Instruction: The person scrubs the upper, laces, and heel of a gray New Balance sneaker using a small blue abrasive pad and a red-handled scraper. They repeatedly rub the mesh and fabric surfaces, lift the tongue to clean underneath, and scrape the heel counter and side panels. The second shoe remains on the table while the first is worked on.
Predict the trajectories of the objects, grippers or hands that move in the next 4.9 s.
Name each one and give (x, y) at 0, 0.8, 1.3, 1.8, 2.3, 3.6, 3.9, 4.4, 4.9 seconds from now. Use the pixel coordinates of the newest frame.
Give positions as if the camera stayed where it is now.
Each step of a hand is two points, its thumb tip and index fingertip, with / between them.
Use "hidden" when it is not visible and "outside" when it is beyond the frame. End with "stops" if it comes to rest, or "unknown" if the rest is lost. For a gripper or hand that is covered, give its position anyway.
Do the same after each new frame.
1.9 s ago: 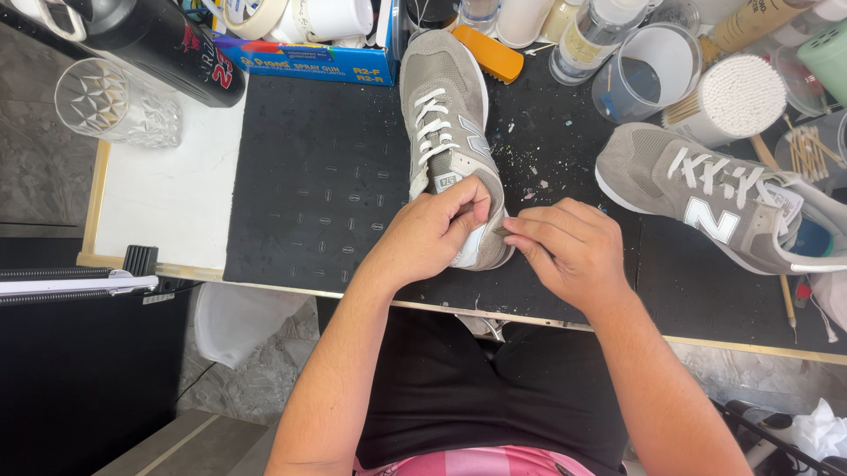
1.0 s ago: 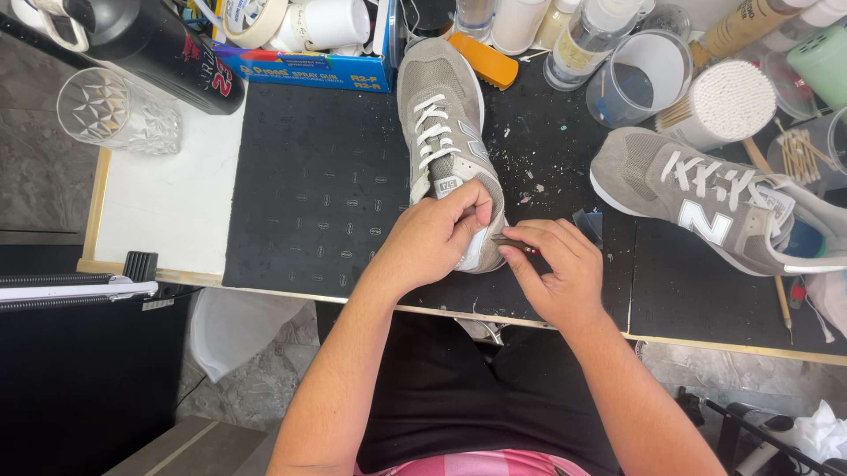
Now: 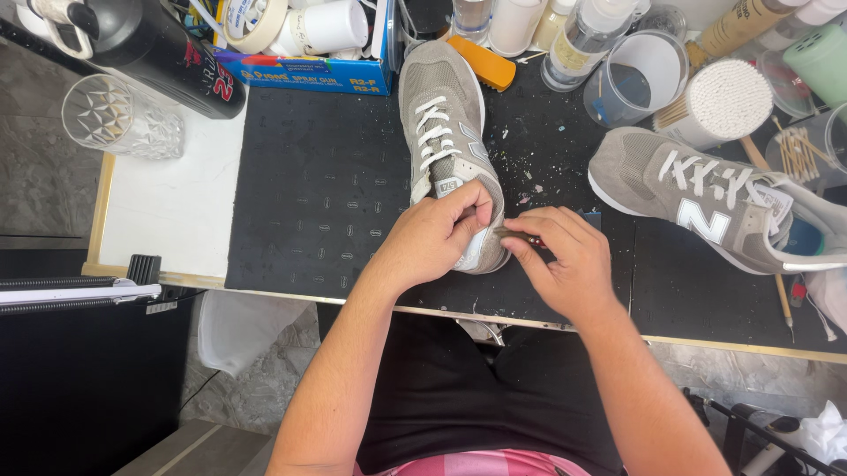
gray New Balance sneaker: (449, 149) (453, 150) (451, 152) (450, 154) (463, 164) (460, 255) (471, 265) (438, 262) (430, 257)
left hand: (481, 220)/(479, 218) (482, 223)/(482, 223) (483, 223)/(482, 222) (484, 224)/(482, 223) (494, 231)/(490, 226) (513, 304)/(519, 257) (522, 284)/(542, 211) (518, 275)/(544, 199) (500, 268)/(553, 206)
right hand: (504, 243)/(510, 226) (507, 246)/(502, 228) (504, 254)/(499, 236) (498, 259)/(496, 240) (537, 272)/(570, 227) (538, 274)/(552, 231) (530, 276)/(554, 234) (540, 272)/(540, 254) (570, 257)/(569, 234)

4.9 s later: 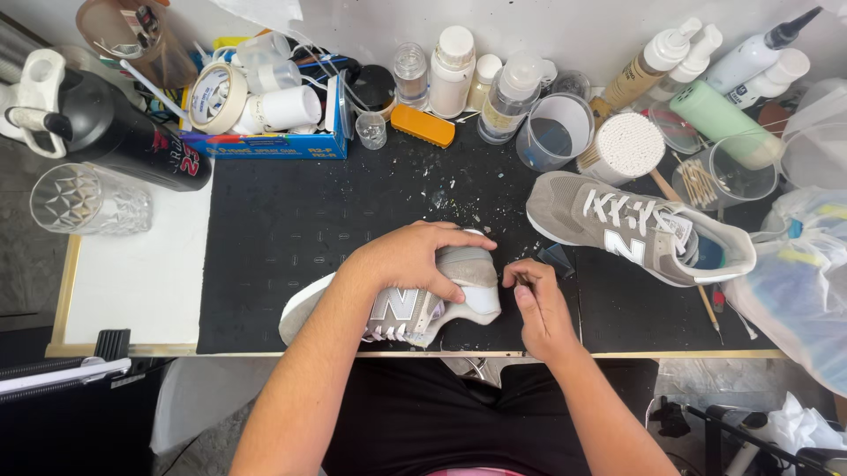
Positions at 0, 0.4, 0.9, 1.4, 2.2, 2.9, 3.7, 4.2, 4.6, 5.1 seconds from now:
red-handled thread snips: hidden (531, 294) (525, 289) (522, 288) (518, 285) (523, 283) (521, 284) (522, 284) (526, 281) (530, 276)
right hand: (517, 287)/(513, 266) (512, 298)/(510, 274) (503, 294)/(504, 274) (503, 290)/(502, 272) (500, 290)/(499, 271) (503, 287)/(500, 267) (498, 288)/(496, 271) (498, 288)/(498, 271) (504, 283)/(500, 268) (510, 282)/(505, 265)

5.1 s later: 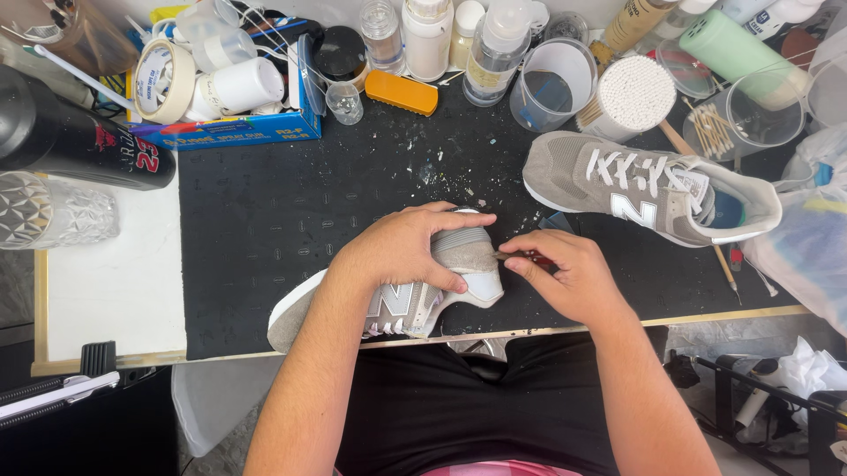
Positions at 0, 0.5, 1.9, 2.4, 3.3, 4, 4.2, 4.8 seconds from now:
gray New Balance sneaker: (390, 288) (391, 289) (398, 311) (398, 309) (399, 308) (403, 304) (403, 281) (405, 286)
red-handled thread snips: (533, 258) (529, 261) (509, 287) (505, 285) (592, 281) (611, 279) stops
small blue abrasive pad: (559, 225) (559, 225) (559, 225) (559, 225) (559, 225) (550, 250) (521, 255) (465, 246)
left hand: (454, 302)/(495, 220) (454, 300)/(496, 221) (458, 322)/(399, 251) (458, 317)/(401, 250) (485, 284)/(452, 223) (460, 330)/(429, 228) (458, 298)/(405, 211) (461, 288)/(402, 207)
right hand: (511, 266)/(506, 248) (507, 268)/(503, 250) (492, 296)/(491, 274) (488, 290)/(487, 273) (581, 287)/(586, 275) (549, 256)/(555, 246) (524, 254)/(528, 232) (474, 252)/(471, 240)

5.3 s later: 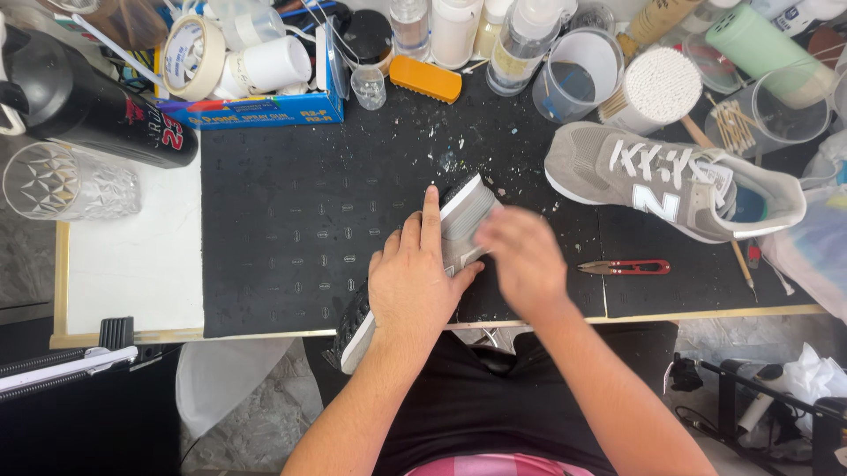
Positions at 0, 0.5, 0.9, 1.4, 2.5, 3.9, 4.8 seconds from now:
gray New Balance sneaker: (423, 267) (424, 269) (424, 267) (424, 266) (416, 263) (367, 229) (405, 255)
small blue abrasive pad: (485, 233) (477, 239) (471, 244) (510, 203) (522, 257) (554, 231) (543, 231)
left hand: (480, 273)/(426, 189) (478, 276)/(426, 191) (479, 271)/(427, 187) (480, 273)/(426, 185) (488, 248)/(442, 170) (396, 181)/(409, 140) (465, 189)/(454, 201)
right hand: (495, 239)/(480, 234) (498, 231)/(487, 222) (485, 258)/(472, 248) (516, 223)/(507, 215) (518, 263)/(500, 221) (549, 229)/(558, 209) (541, 232)/(545, 223)

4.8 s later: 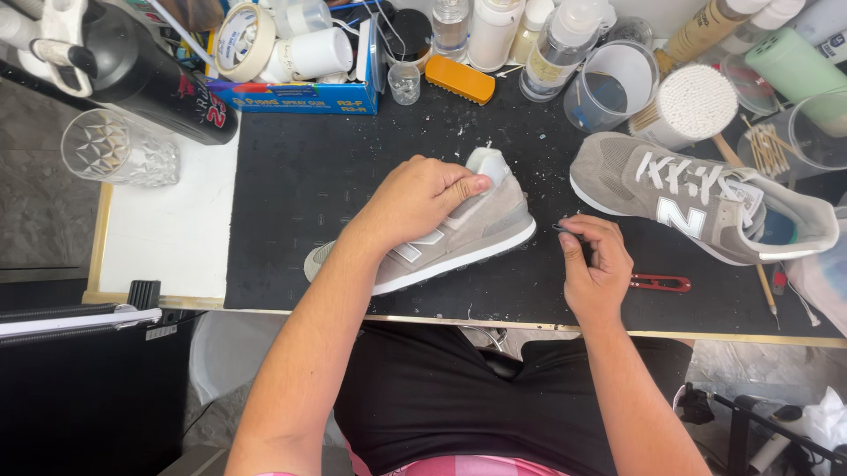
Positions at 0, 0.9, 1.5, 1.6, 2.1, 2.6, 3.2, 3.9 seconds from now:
small blue abrasive pad: (565, 229) (574, 242) hidden hidden hidden hidden (530, 198) hidden
left hand: (490, 183)/(478, 195) (509, 207)/(485, 206) (504, 188)/(493, 195) (503, 186)/(495, 193) (502, 185)/(492, 197) (501, 183)/(492, 193) (496, 178)/(482, 198) (496, 176)/(482, 194)
right hand: (562, 234)/(567, 225) (570, 251)/(562, 226) (510, 242)/(528, 183) (509, 252)/(525, 193) (503, 263)/(517, 209) (500, 255)/(508, 223) (530, 202)/(537, 200) (520, 216)/(514, 208)

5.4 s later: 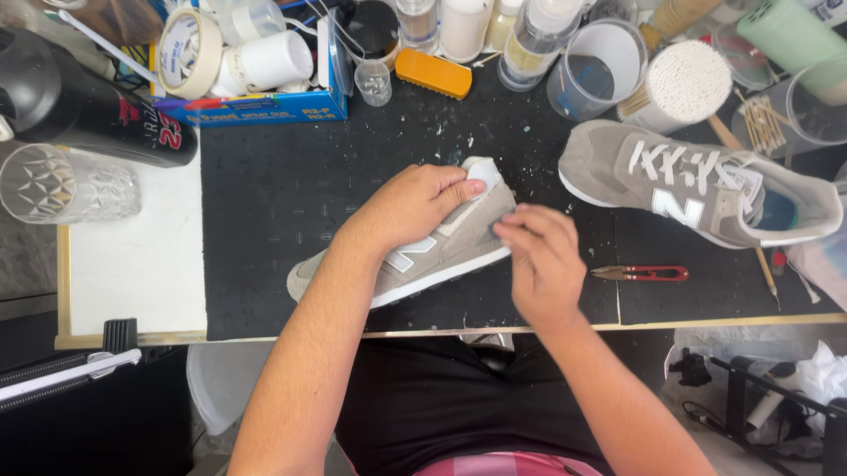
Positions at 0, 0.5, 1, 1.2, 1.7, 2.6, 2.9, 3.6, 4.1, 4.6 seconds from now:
small blue abrasive pad: (504, 219) (491, 226) (477, 233) (472, 235) (477, 235) (485, 235) (477, 236) (461, 244) (475, 225) (476, 226)
right hand: (505, 233)/(500, 226) (471, 252)/(463, 250) (461, 264)/(446, 261) (469, 252)/(464, 244) (483, 259)/(464, 251) (479, 241)/(496, 219) (472, 241)/(477, 236) (451, 251)/(455, 251) (467, 224)/(472, 232) (469, 224)/(476, 230)

